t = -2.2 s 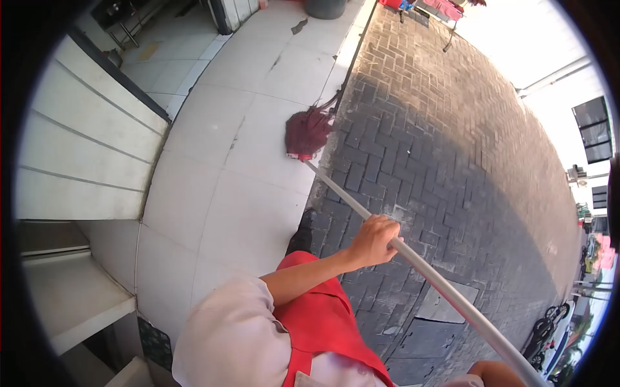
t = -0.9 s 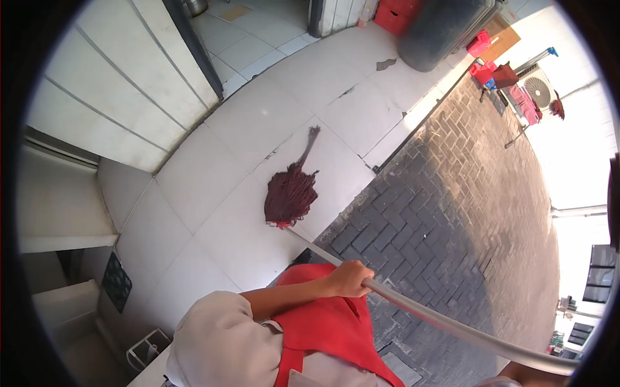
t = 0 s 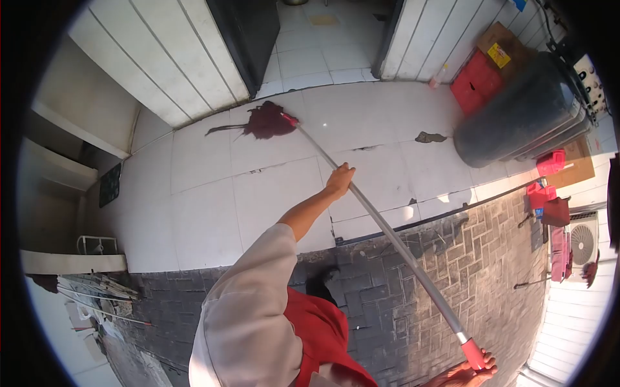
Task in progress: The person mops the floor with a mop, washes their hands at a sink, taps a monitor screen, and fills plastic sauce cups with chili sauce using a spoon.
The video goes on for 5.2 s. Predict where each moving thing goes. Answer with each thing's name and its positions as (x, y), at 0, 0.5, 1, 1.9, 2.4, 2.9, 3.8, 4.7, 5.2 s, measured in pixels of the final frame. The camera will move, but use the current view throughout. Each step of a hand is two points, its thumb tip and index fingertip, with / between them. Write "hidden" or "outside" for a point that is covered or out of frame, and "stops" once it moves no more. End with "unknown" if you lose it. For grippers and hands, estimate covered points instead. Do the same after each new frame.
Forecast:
maroon string mop with silver handle: (331, 163) (472, 223) (465, 200) (501, 231) (515, 245) (536, 252) hidden (379, 329) (280, 376)
left hand: (347, 181)/(351, 176) (456, 262)/(452, 254) (445, 231)/(440, 229) unknown

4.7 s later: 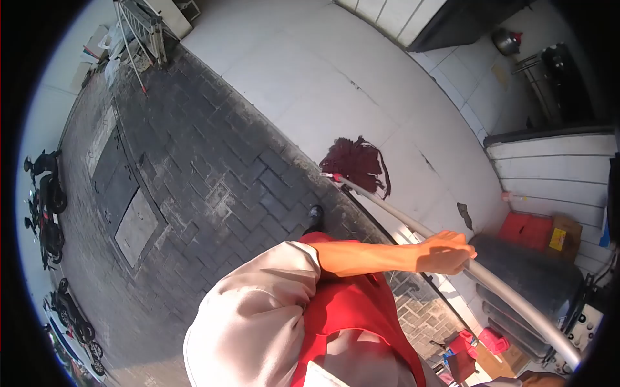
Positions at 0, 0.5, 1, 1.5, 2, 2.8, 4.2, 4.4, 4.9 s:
maroon string mop with silver handle: (412, 223) (329, 153) (351, 162) (389, 198) (417, 227) outside hidden (295, 99) (196, 1)
left hand: (459, 257)/(464, 254) (371, 159)/(360, 165) (379, 179)/(378, 171) unknown

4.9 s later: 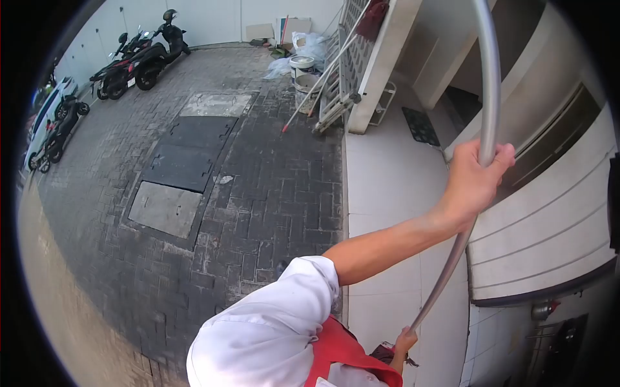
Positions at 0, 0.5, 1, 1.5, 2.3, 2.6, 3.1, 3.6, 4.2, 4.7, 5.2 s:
maroon string mop with silver handle: (455, 256) (237, 180) (287, 73) (299, 31) (344, 44) (340, 42) (331, 46) stops
left hand: (511, 151)/(506, 170) (154, 138)/(141, 135) (222, 80)/(222, 90) (261, 32)/(259, 40) (320, 39)/(322, 37) (287, 53)/(288, 53) (286, 61)/(285, 63) (282, 88)/(282, 90) (284, 138)/(286, 138) (295, 279)/(299, 277) (256, 372)/(260, 367)
right hand: (409, 327)/(409, 329) (296, 161)/(305, 167) (289, 37)/(289, 36) (302, 6)/(302, 6) (347, 25)/(348, 26) (332, 29)/(333, 28) (276, 78)/(276, 82) (231, 117)/(230, 120) (216, 168)/(216, 169) (208, 244)/(209, 242) outside

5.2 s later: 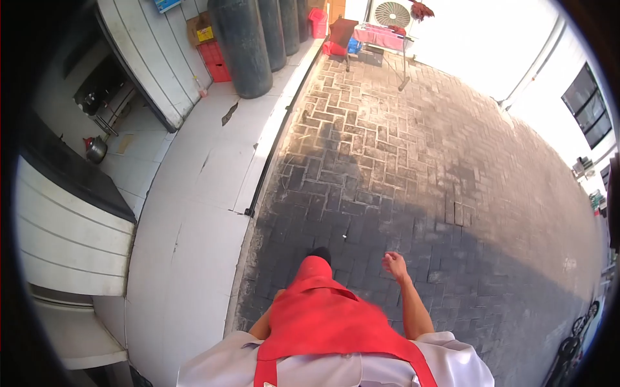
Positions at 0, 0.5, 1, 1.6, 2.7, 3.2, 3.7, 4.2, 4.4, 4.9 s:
left hand: (294, 295)/(291, 296) (331, 128)/(326, 132) (357, 80)/(355, 83) outside unknown
right hand: (386, 257)/(384, 255) (404, 173)/(405, 176) (412, 88)/(412, 91) outside unknown

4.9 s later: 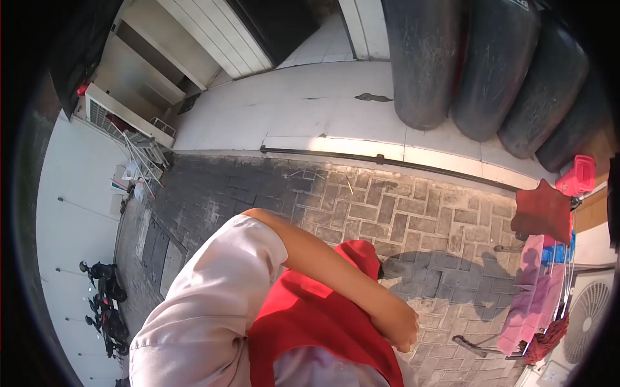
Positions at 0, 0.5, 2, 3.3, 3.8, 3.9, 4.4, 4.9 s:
left hand: (389, 343)/(397, 342) (213, 374)/(212, 375) (297, 247)/(297, 249) (291, 130)/(291, 137) (306, 44)/(307, 47) (305, 34)/(306, 37) (298, 25)/(298, 27) outside
right hand: (378, 306)/(376, 299) (233, 308)/(232, 310) (441, 258)/(441, 263) (358, 84)/(361, 89) outside/(352, 2) outside outside outside

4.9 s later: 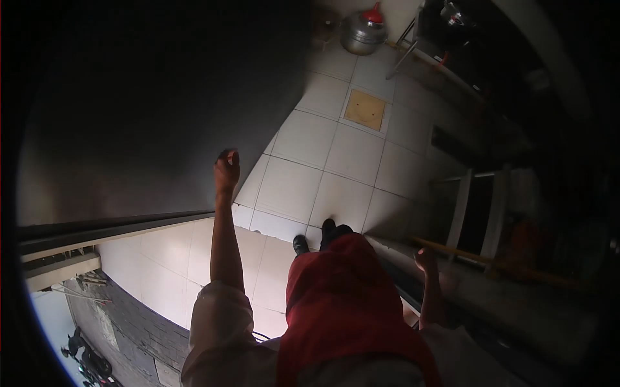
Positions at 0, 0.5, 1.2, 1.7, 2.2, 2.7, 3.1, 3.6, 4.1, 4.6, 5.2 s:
black door with lever handle: (165, 111) (209, 5) (253, 25) (302, 10) (365, 2) (432, 7) (458, 17) (472, 43) (459, 123) (423, 195) (425, 239)
left hand: (236, 156)/(236, 154) (322, 28)/(319, 28) (316, 30)/(309, 29) (379, 27)/(375, 30) (406, 27)/(403, 28) (434, 47)/(430, 45) (434, 64)/(431, 64) (440, 64)/(437, 63) (433, 53)/(429, 51) (441, 51)/(435, 48) (441, 45)/(434, 42)
right hand: (413, 252)/(418, 253) (409, 150)/(407, 153) (430, 84)/(430, 88) (438, 62)/(438, 68) (481, 55)/(486, 57) (494, 18)/(497, 18) (507, 32)/(513, 30) (509, 48)/(514, 32) (487, 142)/(494, 151) (484, 231)/(491, 248) (476, 268)/(482, 285)

